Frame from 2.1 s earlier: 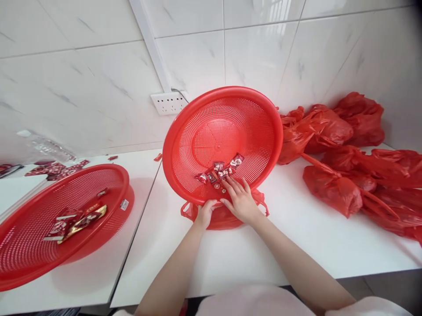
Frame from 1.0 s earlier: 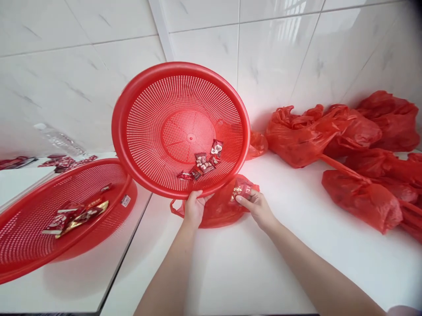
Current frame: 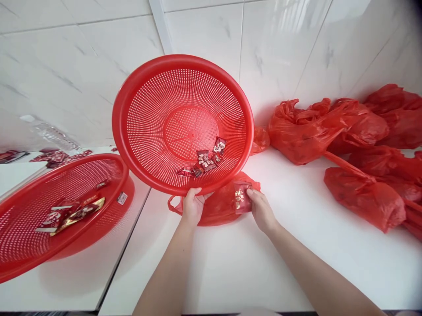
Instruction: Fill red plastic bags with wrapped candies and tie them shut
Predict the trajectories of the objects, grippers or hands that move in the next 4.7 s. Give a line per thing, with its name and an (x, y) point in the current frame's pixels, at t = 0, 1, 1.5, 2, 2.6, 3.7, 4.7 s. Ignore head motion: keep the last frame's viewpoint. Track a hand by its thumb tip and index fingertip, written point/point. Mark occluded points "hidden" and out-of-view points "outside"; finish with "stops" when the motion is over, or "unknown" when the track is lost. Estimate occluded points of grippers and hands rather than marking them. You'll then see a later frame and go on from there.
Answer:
large red perforated basket: (183, 126) (186, 126) (185, 128) (184, 126) (191, 121) (286, 134) (154, 104)
red candy packet with round gold print: (242, 199) (241, 206) (242, 210) (237, 201) (229, 196) stops
bunch of dark red and white wrapped candies: (205, 166) (205, 166) (205, 166) (205, 166) (205, 166) (239, 182) (243, 210)
left hand: (200, 187)/(202, 182) (202, 187)/(203, 180) (201, 187)/(202, 179) (202, 187)/(202, 178) (207, 189)/(208, 181) (237, 208)/(238, 196) (192, 186)/(190, 175)
right hand: (247, 188)/(245, 203) (242, 190)/(246, 202) (239, 193)/(243, 204) (241, 189)/(235, 185) (249, 193)/(242, 184) (237, 197)/(237, 177) (235, 195)/(240, 200)

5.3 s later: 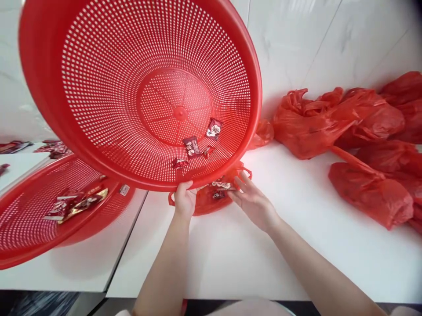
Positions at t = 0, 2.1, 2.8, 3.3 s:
large red perforated basket: (152, 90) hidden (118, 103) (119, 101)
bunch of small red wrapped candies: (200, 145) (210, 153) (203, 173) (207, 178)
right hand: (242, 191)/(236, 171) (206, 162)/(204, 159) (208, 169)/(203, 169) (206, 162)/(206, 156)

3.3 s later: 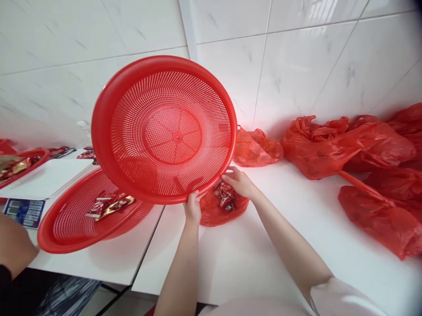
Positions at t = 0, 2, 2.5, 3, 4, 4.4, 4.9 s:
large red perforated basket: (165, 130) (76, 258) (90, 232) (97, 209) stops
red perforated basket with gold and red candies: (98, 208) hidden (195, 158) stops
red plastic candy bag: (224, 205) (224, 205) (224, 205) (224, 205) (239, 212) (240, 212) (242, 211)
red candy packet with round gold print: hidden hidden hidden hidden (233, 193) (237, 183) (245, 197)
right hand: (223, 177)/(222, 171) (151, 237)/(155, 243) (130, 233)/(131, 234) (204, 193)/(198, 190) (240, 190)/(227, 183) (237, 182)/(240, 187) (246, 184)/(245, 184)

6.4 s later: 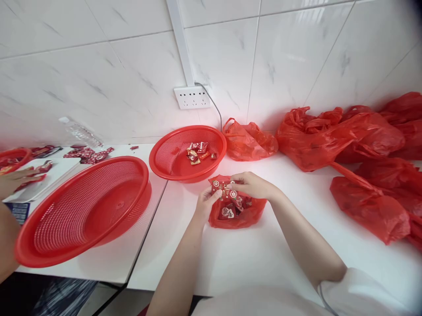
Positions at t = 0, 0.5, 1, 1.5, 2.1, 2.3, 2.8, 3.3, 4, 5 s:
right hand: (229, 187)/(238, 193) (229, 189)/(229, 194) (228, 190)/(228, 195) (227, 187)/(227, 192) stops

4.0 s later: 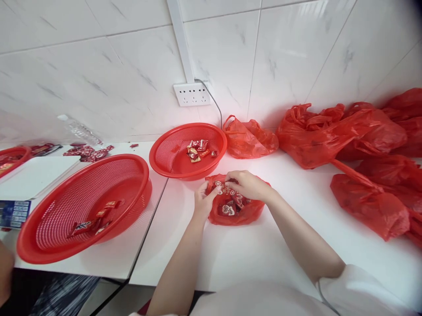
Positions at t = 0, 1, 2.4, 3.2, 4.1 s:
red plastic candy bag: (235, 204) (235, 204) (232, 208) (247, 208) (238, 198)
left hand: (221, 187)/(220, 182) (221, 187)/(220, 184) (216, 195)/(213, 196) (244, 167)/(245, 177) (235, 165)/(250, 170)
right hand: (229, 182)/(228, 188) (231, 182)/(228, 188) (261, 203)/(260, 205) (257, 174)/(242, 160) (265, 182)/(256, 182)

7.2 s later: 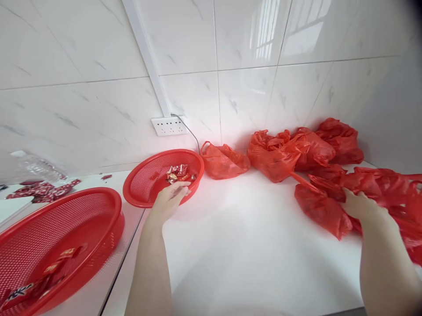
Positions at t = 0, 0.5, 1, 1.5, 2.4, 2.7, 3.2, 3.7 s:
red plastic candy bag: (343, 189) (333, 196) stops
red plastic bag stuffed with spare bags: (224, 162) (221, 161) (231, 206) (229, 214) (231, 220) (229, 219) (243, 215) (259, 196)
empty crumpled red plastic bag: hidden hidden hidden hidden hidden (266, 160) (276, 159) (234, 178)
left hand: (189, 187)/(190, 184) (189, 190)/(192, 187) (214, 195)/(215, 187) (214, 218)/(207, 187) (212, 203)/(214, 198) (204, 200)/(207, 198) (224, 224)/(220, 224) (213, 182)/(222, 177)
right hand: (329, 191)/(328, 185) (241, 165)/(235, 161) (223, 192)/(226, 199) (232, 187)/(233, 194) (231, 182)/(228, 178) (299, 148)/(307, 147) (302, 154)/(313, 156) (244, 244)/(245, 260)

